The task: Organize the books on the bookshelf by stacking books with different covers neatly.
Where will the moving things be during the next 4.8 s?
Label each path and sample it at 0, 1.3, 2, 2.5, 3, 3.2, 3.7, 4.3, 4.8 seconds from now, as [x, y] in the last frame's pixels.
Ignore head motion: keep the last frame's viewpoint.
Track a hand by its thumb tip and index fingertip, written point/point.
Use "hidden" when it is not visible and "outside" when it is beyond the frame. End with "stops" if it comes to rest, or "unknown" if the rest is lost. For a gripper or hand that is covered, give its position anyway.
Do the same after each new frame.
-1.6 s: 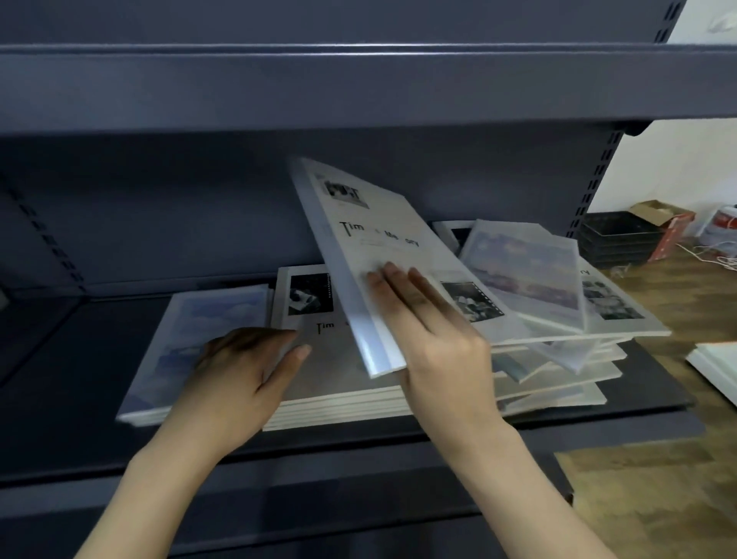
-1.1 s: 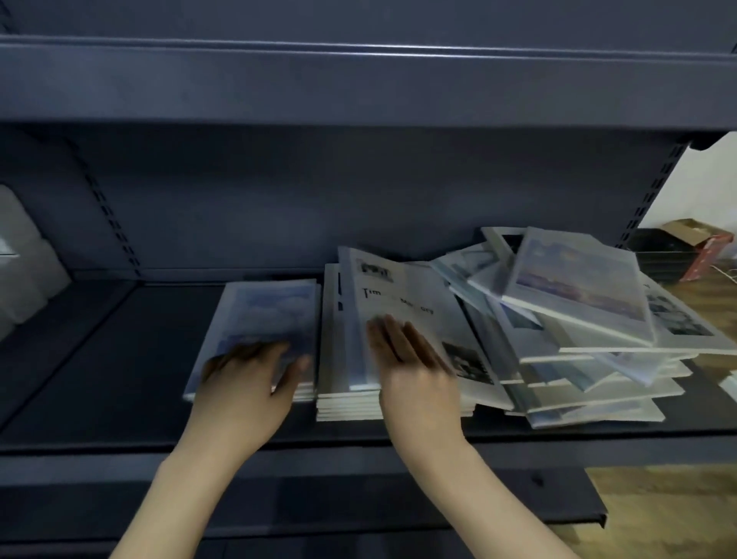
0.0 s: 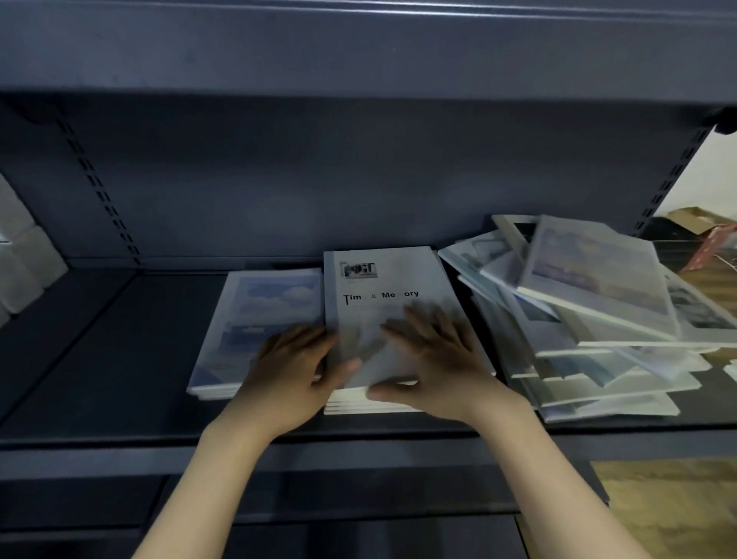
white Time Memory notebook with blue spine: [394, 317] [475, 305] stops
purple sunset cover notebook: [597, 274] [597, 274] [604, 272] [601, 266] [585, 264] [558, 267] [461, 250] [439, 282] [321, 287]
white Time Memory notebook with beige spine: [685, 307] [685, 307] [685, 307] [685, 307] [685, 307] [685, 307] [685, 307] [631, 289] [517, 238]
left hand: [360, 369]/[345, 323] [505, 327]/[480, 250] [529, 308]/[577, 270] [537, 307]/[564, 268] [540, 342]/[549, 298] [506, 338]/[537, 287] [393, 302]/[437, 244] [383, 356]/[428, 286] [258, 393]/[295, 301]
right hand: [369, 388]/[379, 317] [422, 364]/[420, 336] [441, 412]/[445, 326] [576, 313]/[561, 300] [576, 330]/[611, 251] [572, 338]/[622, 243] [564, 361]/[593, 259] [617, 331]/[586, 285] [551, 303]/[529, 231]

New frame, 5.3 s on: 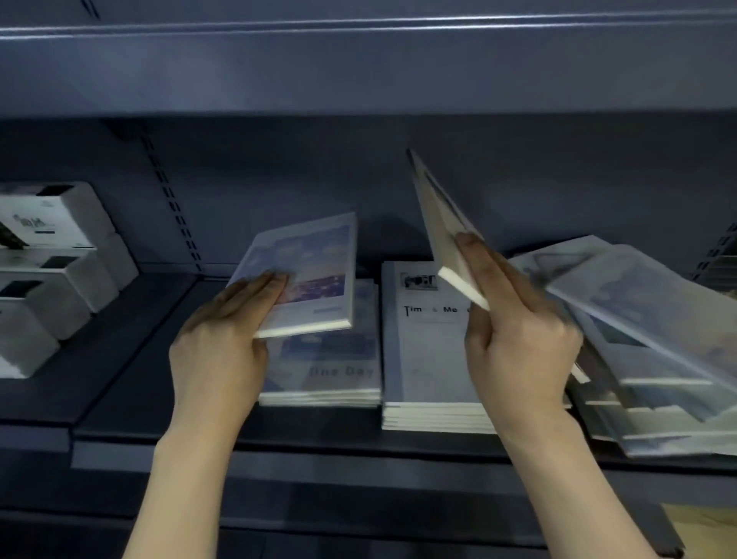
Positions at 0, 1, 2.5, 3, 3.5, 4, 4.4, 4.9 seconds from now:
purple sunset cover notebook: [299, 274] [282, 300] [205, 314] [214, 311] [280, 273] [330, 323] [319, 330] [327, 330]
white Time Memory notebook with beige spine: [455, 236] [457, 321] stops
left hand: [234, 351]/[275, 282] [217, 360]/[254, 307] [134, 387]/[177, 325] [152, 379]/[193, 320] [237, 333]/[269, 286] [304, 370]/[324, 311] [336, 385]/[318, 336] [348, 383]/[335, 335]
right hand: [501, 303]/[473, 232] [402, 396]/[402, 337] [323, 356]/[333, 311] [289, 401]/[313, 343] [330, 366]/[362, 318] [340, 404]/[395, 316] [349, 398]/[394, 315] [347, 394]/[397, 316]

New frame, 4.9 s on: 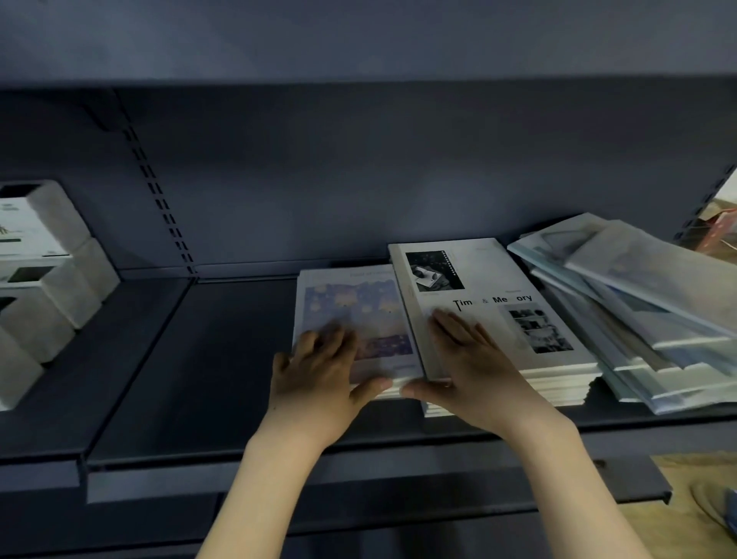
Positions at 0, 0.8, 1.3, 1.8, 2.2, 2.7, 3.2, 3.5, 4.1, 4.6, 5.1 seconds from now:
small purple sunset cover notebook: [656, 272] [656, 272] [656, 272] [673, 287] [670, 298] [644, 298] [602, 268] [526, 275] [404, 282] [239, 307] [229, 342]
small blue-green starry cover notebook: hidden hidden hidden hidden outside outside outside [671, 283] [562, 220] [350, 244] [337, 284]
left hand: [392, 374]/[364, 327] [506, 330]/[478, 275] [632, 321]/[597, 287] [664, 316]/[625, 279] [708, 292]/[664, 269] outside/[720, 305] [633, 312]/[644, 265] [550, 326]/[560, 279] [409, 332]/[426, 285] [201, 375]/[228, 316] [189, 383]/[228, 359]
right hand: [396, 385]/[426, 303] [541, 351]/[546, 280] [701, 369]/[701, 268] outside/[714, 282] [708, 381]/[684, 349] outside [736, 333]/[710, 264] [617, 360]/[623, 264] [598, 271]/[586, 204] [384, 304]/[357, 239] [339, 324]/[304, 269]

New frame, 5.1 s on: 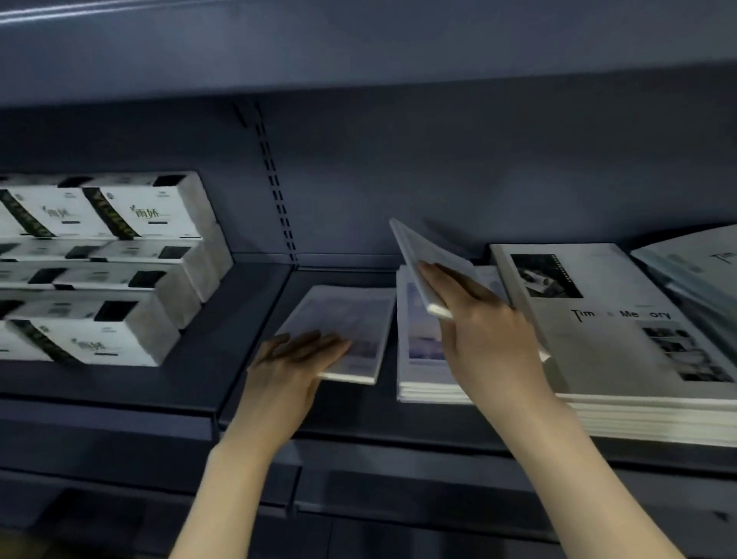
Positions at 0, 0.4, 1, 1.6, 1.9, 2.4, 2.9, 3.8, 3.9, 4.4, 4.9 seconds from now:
small purple sunset cover notebook: [340, 330] [341, 339] [311, 359] hidden hidden hidden hidden hidden hidden hidden hidden
small blue-green starry cover notebook: [455, 282] [448, 301] [354, 273] [340, 337] stops
Time Memory notebook with large sea photo: [700, 265] [700, 265] [700, 265] [700, 265] [700, 265] [700, 265] [700, 265] [700, 265] [700, 265] [700, 265] [689, 303]
left hand: [307, 364]/[339, 345] [336, 378]/[365, 335] [327, 373]/[309, 344] [242, 365]/[240, 355] [237, 356]/[238, 348] [255, 360]/[253, 346] [262, 332]/[268, 324] [627, 335]/[618, 307] [656, 335]/[641, 307] [689, 333]/[671, 306] [657, 330]/[647, 300]
right hand: [458, 324]/[429, 266] [432, 347]/[401, 297] [319, 300]/[291, 274] [275, 383]/[277, 328] [280, 401]/[290, 346] [290, 399]/[292, 345] [313, 363]/[309, 322] [713, 334]/[697, 275] outside/[734, 275] outside outside

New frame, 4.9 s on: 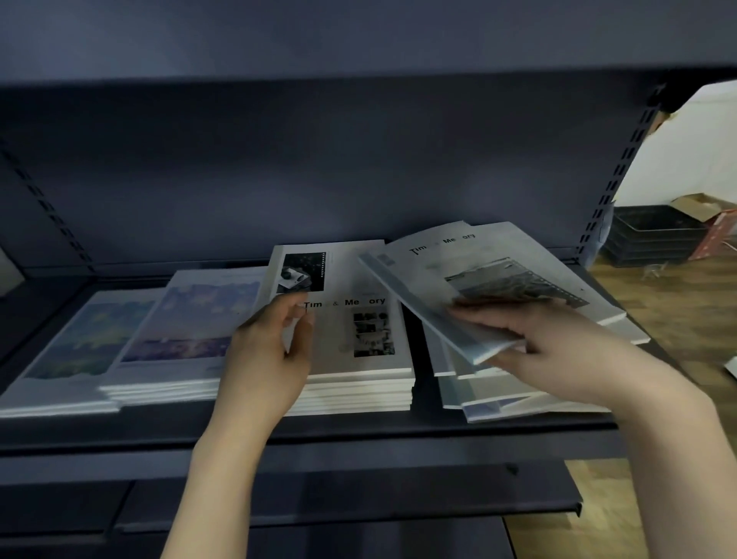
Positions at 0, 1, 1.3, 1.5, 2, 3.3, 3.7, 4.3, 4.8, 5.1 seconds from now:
Time Memory notebook with large sea photo: [478, 288] [356, 302] [348, 308] [353, 307] [338, 311] stops
white Time Memory notebook with blue spine: [547, 265] [547, 265] [547, 265] [547, 265] [547, 265] [471, 289] [353, 253] [278, 265] [303, 257] [354, 290]
small blue cloud cover notebook: hidden hidden hidden hidden hidden hidden [545, 291] [509, 306] [456, 219] [425, 219]
left hand: [306, 315]/[310, 289] [125, 340]/[137, 316] [120, 345]/[130, 320] [109, 350]/[119, 325] [148, 337]/[161, 311] [495, 336]/[526, 287] [309, 293]/[326, 263] [230, 319]/[238, 279] [219, 317]/[259, 257] [289, 340]/[332, 313]
right hand: [472, 344]/[431, 296] [300, 358]/[263, 323] [285, 358]/[258, 326] [276, 373]/[265, 328] [240, 342]/[274, 318] [598, 274]/[576, 241] [481, 324]/[494, 251] [520, 342]/[461, 286] [486, 283]/[464, 204] [445, 271]/[425, 199]

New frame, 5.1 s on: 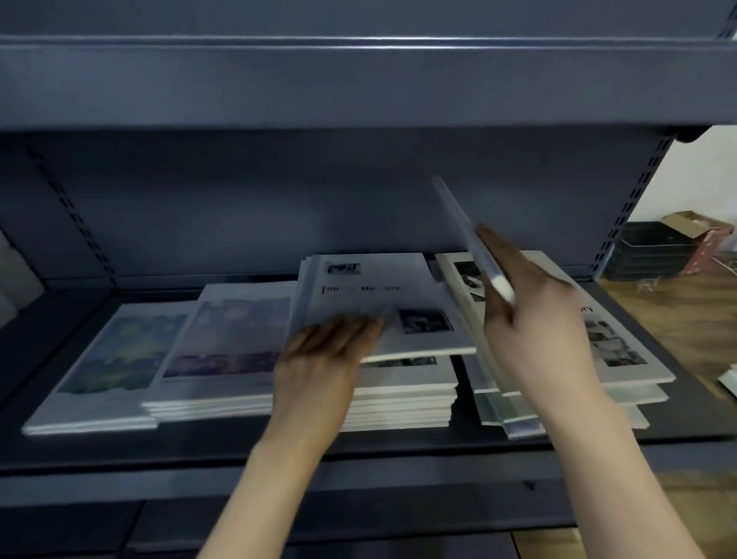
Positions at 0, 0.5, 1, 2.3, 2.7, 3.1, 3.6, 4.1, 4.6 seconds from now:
white Time Memory notebook with blue spine: [380, 305] [374, 322] [375, 325] [402, 313] stops
small blue cloud cover notebook: [474, 242] [441, 236] [451, 240] [232, 243] [47, 280] [82, 347] [111, 360] [105, 360] [100, 356]
left hand: [338, 358]/[375, 331] [347, 372]/[378, 322] [378, 394]/[365, 314] [132, 351]/[124, 315] outside outside outside [9, 425]/[34, 378] [56, 420]/[64, 379]
right hand: [495, 292]/[479, 224] [459, 286]/[443, 221] [473, 282]/[457, 220] [257, 313]/[223, 246] [53, 312]/[41, 273] [53, 376]/[68, 365] [66, 414]/[89, 345] [36, 432]/[101, 354] [38, 382]/[78, 355]

